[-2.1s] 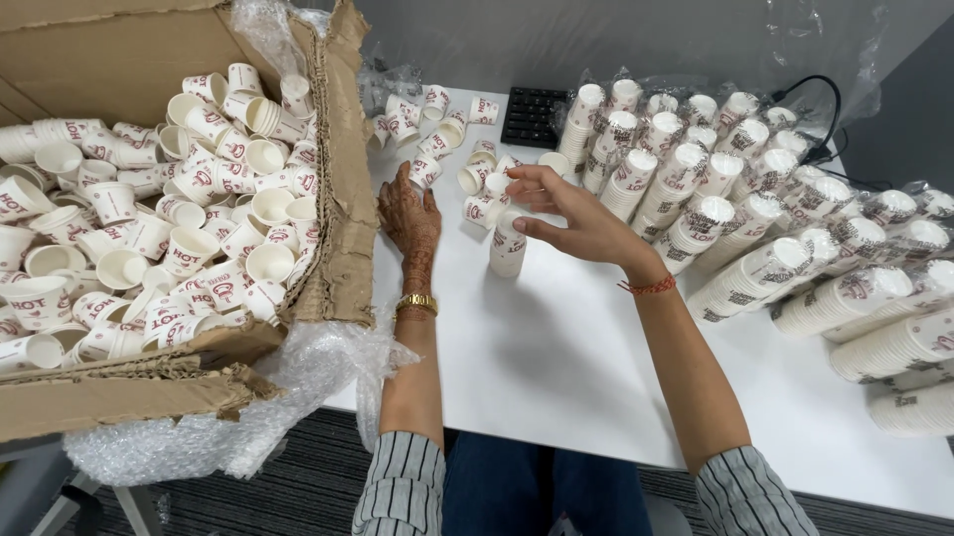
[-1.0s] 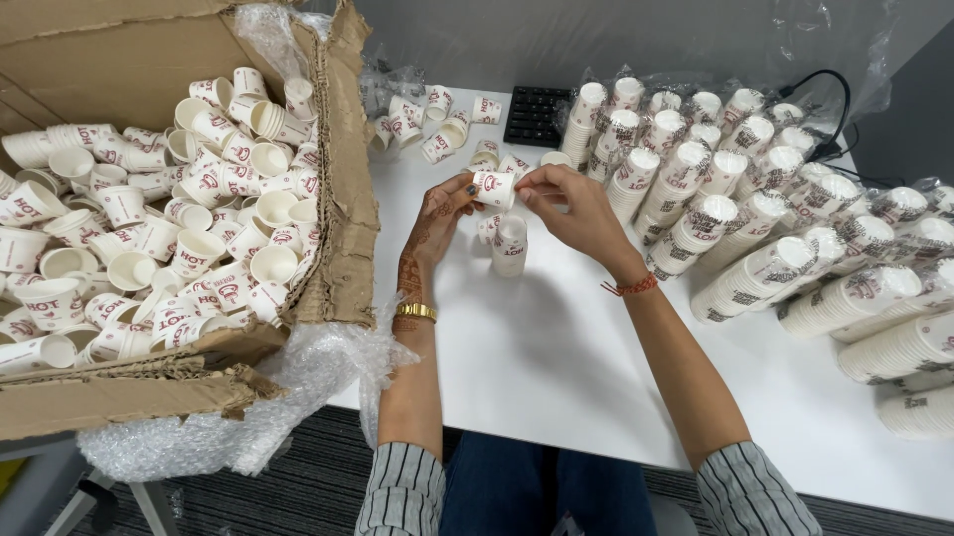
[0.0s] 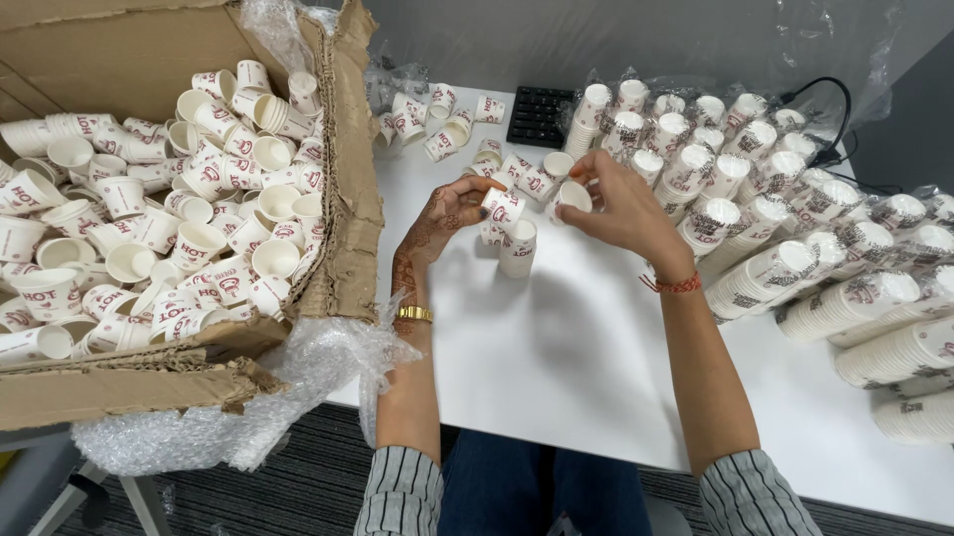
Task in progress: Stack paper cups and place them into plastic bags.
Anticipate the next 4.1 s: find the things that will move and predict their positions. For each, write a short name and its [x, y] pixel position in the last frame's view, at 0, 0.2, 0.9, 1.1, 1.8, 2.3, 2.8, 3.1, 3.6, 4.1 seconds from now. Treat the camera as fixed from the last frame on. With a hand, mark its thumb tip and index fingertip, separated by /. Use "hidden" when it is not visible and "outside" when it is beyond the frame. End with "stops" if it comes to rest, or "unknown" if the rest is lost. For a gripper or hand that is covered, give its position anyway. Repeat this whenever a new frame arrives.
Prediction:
white paper cup with red print: [502, 207] [509, 212] [524, 224] [527, 228] hidden hidden hidden hidden hidden hidden
white paper cup with red print: [571, 201] [563, 237] [568, 214] [577, 190] [530, 234] hidden hidden hidden hidden hidden
white paper cup with red print: [492, 232] [492, 232] hidden hidden hidden [503, 210] [500, 195] [524, 219] [531, 231] hidden
left hand: [489, 217]/[501, 188] [498, 217]/[511, 187] [519, 243]/[531, 189] [521, 246]/[527, 209] [518, 261]/[533, 222] [503, 210]/[484, 187] [480, 199]/[486, 174] [518, 233]/[527, 206] [526, 256]/[539, 221] [479, 220]/[520, 210]
right hand: [557, 210]/[578, 175] [550, 247]/[561, 213] [562, 237]/[569, 194] [572, 218]/[577, 162] [522, 261]/[520, 220] [529, 272]/[533, 216] [537, 275]/[539, 213] [530, 271]/[539, 231] [524, 279]/[544, 252] [551, 275]/[555, 244]

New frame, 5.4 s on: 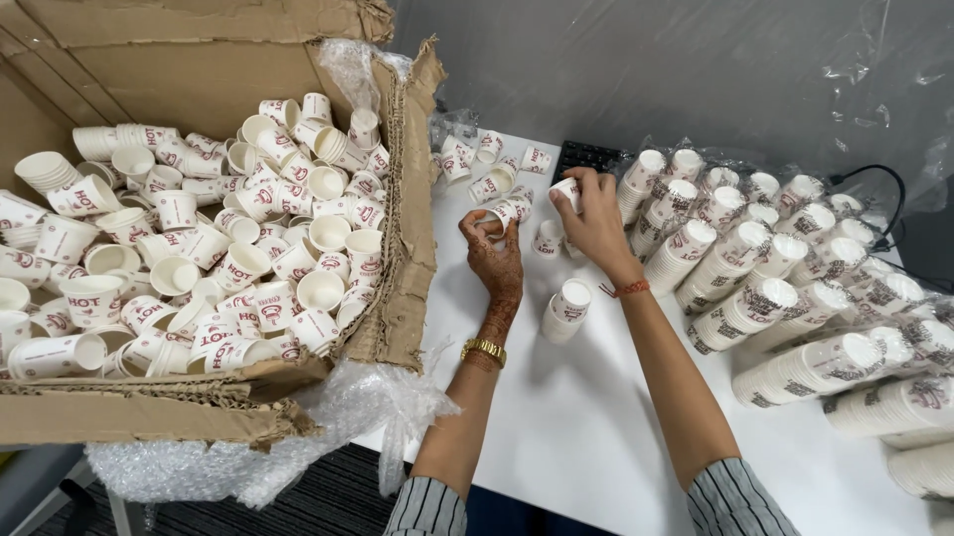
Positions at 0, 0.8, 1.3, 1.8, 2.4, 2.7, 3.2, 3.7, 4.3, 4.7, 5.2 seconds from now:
stack of white paper cups: [565, 311] [565, 311] [565, 311] [565, 311] [575, 304] [583, 305] [592, 297] [593, 310] [603, 316] [619, 322] [619, 322]
white paper cup with red print: [495, 220] [491, 218] [489, 216] [505, 214] [589, 280] [593, 285] [595, 283] hidden hidden hidden hidden
white paper cup with red print: [565, 195] [628, 208] [640, 202] [658, 209] [666, 216] [667, 222] [656, 219] [658, 250] [656, 282] hidden hidden
white paper cup with red print: [516, 205] [524, 239] [524, 239] [524, 239] [524, 239] [524, 239] [524, 239] [524, 239] [524, 239] [524, 239] [517, 244]
left hand: [515, 222]/[485, 210] [505, 218]/[476, 201] [497, 234]/[478, 205] [525, 222]/[492, 207] [601, 286]/[585, 264] [606, 290]/[588, 266] [609, 291]/[590, 264] [607, 311]/[576, 251] [596, 293]/[575, 247] [538, 236]/[526, 223] [555, 269]/[543, 236]
right hand: [554, 196]/[571, 175] [592, 215]/[606, 220] [613, 197]/[621, 209] [608, 219]/[625, 209] [610, 218]/[626, 213] [611, 222]/[627, 216] [610, 224]/[633, 219] [603, 263]/[605, 224] [594, 303]/[589, 260] [593, 271]/[600, 243] [602, 252]/[610, 232]

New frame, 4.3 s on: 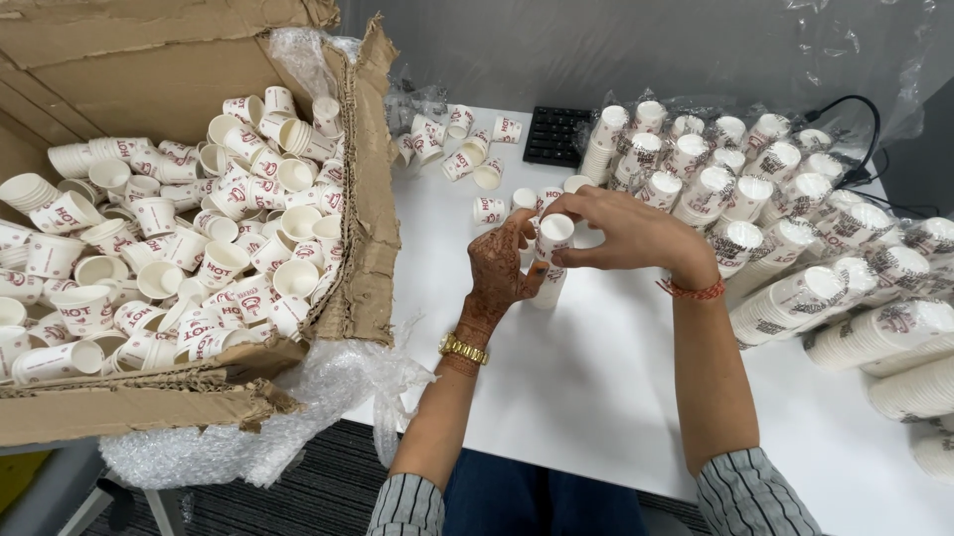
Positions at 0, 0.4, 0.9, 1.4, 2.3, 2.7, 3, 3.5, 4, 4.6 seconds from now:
white paper cup with red print: [489, 210] [489, 210] [484, 216] [480, 220] [503, 199] [538, 216] [571, 210] [567, 255] hidden hidden
white paper cup with red print: hidden hidden hidden hidden [492, 233] [515, 244] [487, 234] [482, 240] [509, 233] [541, 209]
left hand: [556, 256]/[534, 212] [499, 205]/[487, 193] [525, 236]/[508, 205] [499, 224]/[485, 199] [492, 205]/[488, 202] [527, 216]/[534, 205] [472, 193]/[495, 192] [453, 198]/[482, 206] [465, 202]/[493, 192] [441, 197]/[501, 190]
right hand: [554, 265]/[548, 224] [549, 234]/[559, 205] [558, 214]/[568, 193] [558, 217]/[569, 194] [558, 215]/[567, 194] [541, 208]/[549, 181] [557, 217]/[582, 188] [553, 269]/[557, 232] [527, 273]/[517, 226] [525, 245]/[524, 210]

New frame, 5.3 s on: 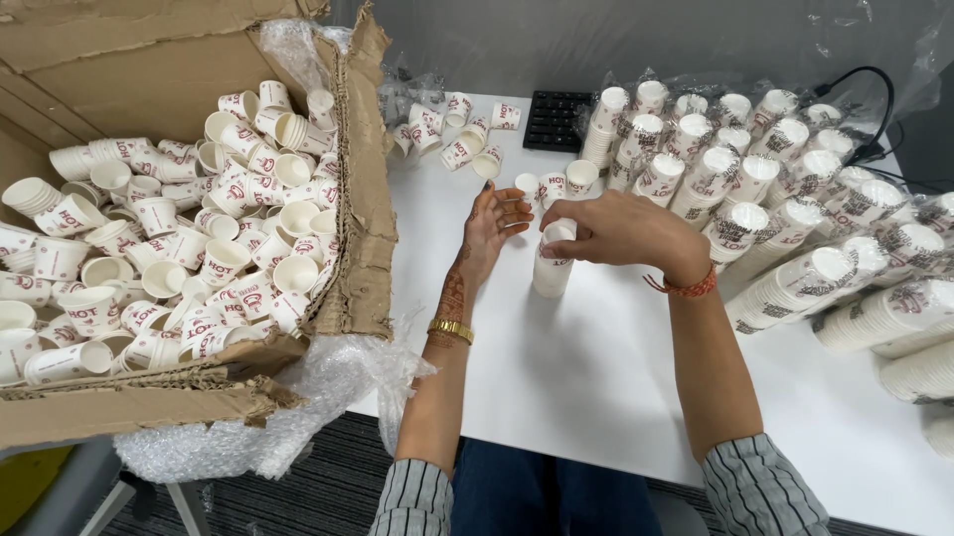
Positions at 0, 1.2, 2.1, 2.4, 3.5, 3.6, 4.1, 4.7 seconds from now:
stack of white paper cups: [552, 266] [534, 281] stops
white paper cup with red print: [581, 177] [581, 177] [581, 177] [581, 177] [555, 186] [552, 186] [544, 168] [538, 238]
white paper cup with red print: [526, 189] [526, 189] [526, 189] [526, 189] [516, 206] [517, 208] [509, 207] [489, 195]
white paper cup with red print: [553, 189] [553, 189] [553, 189] [542, 216] [532, 229] stops
left hand: [486, 185]/[519, 195] [462, 185]/[490, 195] [493, 190]/[520, 181] [497, 188]/[531, 190] [524, 223]/[514, 182] [525, 225]/[519, 188] [528, 219]/[513, 208] [498, 198]/[477, 203]
right hand: [546, 253]/[551, 231] [559, 250]/[521, 264] [542, 235]/[528, 183] [545, 241]/[531, 181] [559, 211]/[546, 174] [553, 212]/[542, 171] [530, 193]/[549, 159] [539, 273]/[523, 231]

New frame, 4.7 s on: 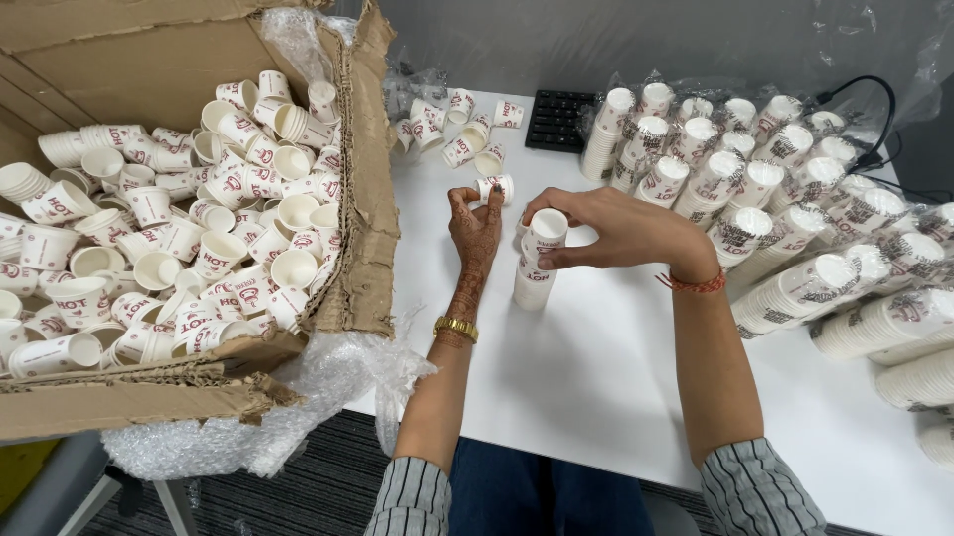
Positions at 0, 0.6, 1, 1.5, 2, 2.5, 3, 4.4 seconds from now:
white paper cup with red print: [495, 189] [512, 190] [515, 188] [509, 181] [507, 182] [504, 181] [497, 184] [498, 196]
white paper cup with red print: hidden hidden hidden [552, 161] [550, 187] [543, 231] hidden hidden
left hand: [500, 193]/[478, 198] [499, 185]/[495, 186] [509, 192]/[511, 187] [494, 181]/[502, 180] [487, 179]/[497, 177] [486, 180]/[494, 179] [483, 182]/[489, 183] [527, 213]/[484, 179]
right hand: [542, 270]/[528, 227] [533, 207]/[537, 191] [533, 208]/[544, 198] [568, 159]/[576, 162] [555, 210]/[545, 158] [546, 255]/[551, 218] [559, 223]/[567, 201] [553, 96]/[541, 76]

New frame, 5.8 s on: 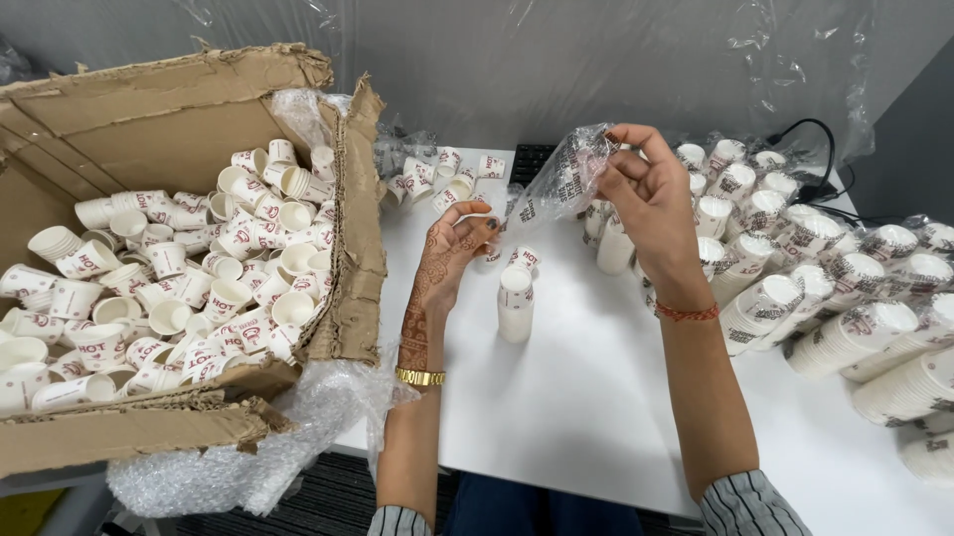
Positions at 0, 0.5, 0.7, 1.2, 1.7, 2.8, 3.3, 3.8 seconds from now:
stack of white paper cups: [514, 304] [514, 304] [514, 304] [514, 304] [514, 304] [514, 304] [507, 280] [499, 281]
clear printed plastic bag: [560, 179] [571, 143] [550, 134] [516, 193] [526, 227] [523, 227] [518, 250] [519, 253]
left hand: [494, 228]/[491, 215] [499, 229]/[495, 199] [500, 232]/[495, 195] [475, 250]/[477, 245] [483, 278]/[473, 268] [491, 292]/[494, 270] [494, 302]/[495, 291] [520, 286]/[495, 243]
right hand: [598, 167]/[603, 139] [559, 188]/[538, 183] [534, 203]/[526, 177] [524, 240]/[519, 213] [519, 267]/[527, 259] [532, 296]/[520, 268] [538, 311]/[534, 298] [526, 291]/[525, 254]

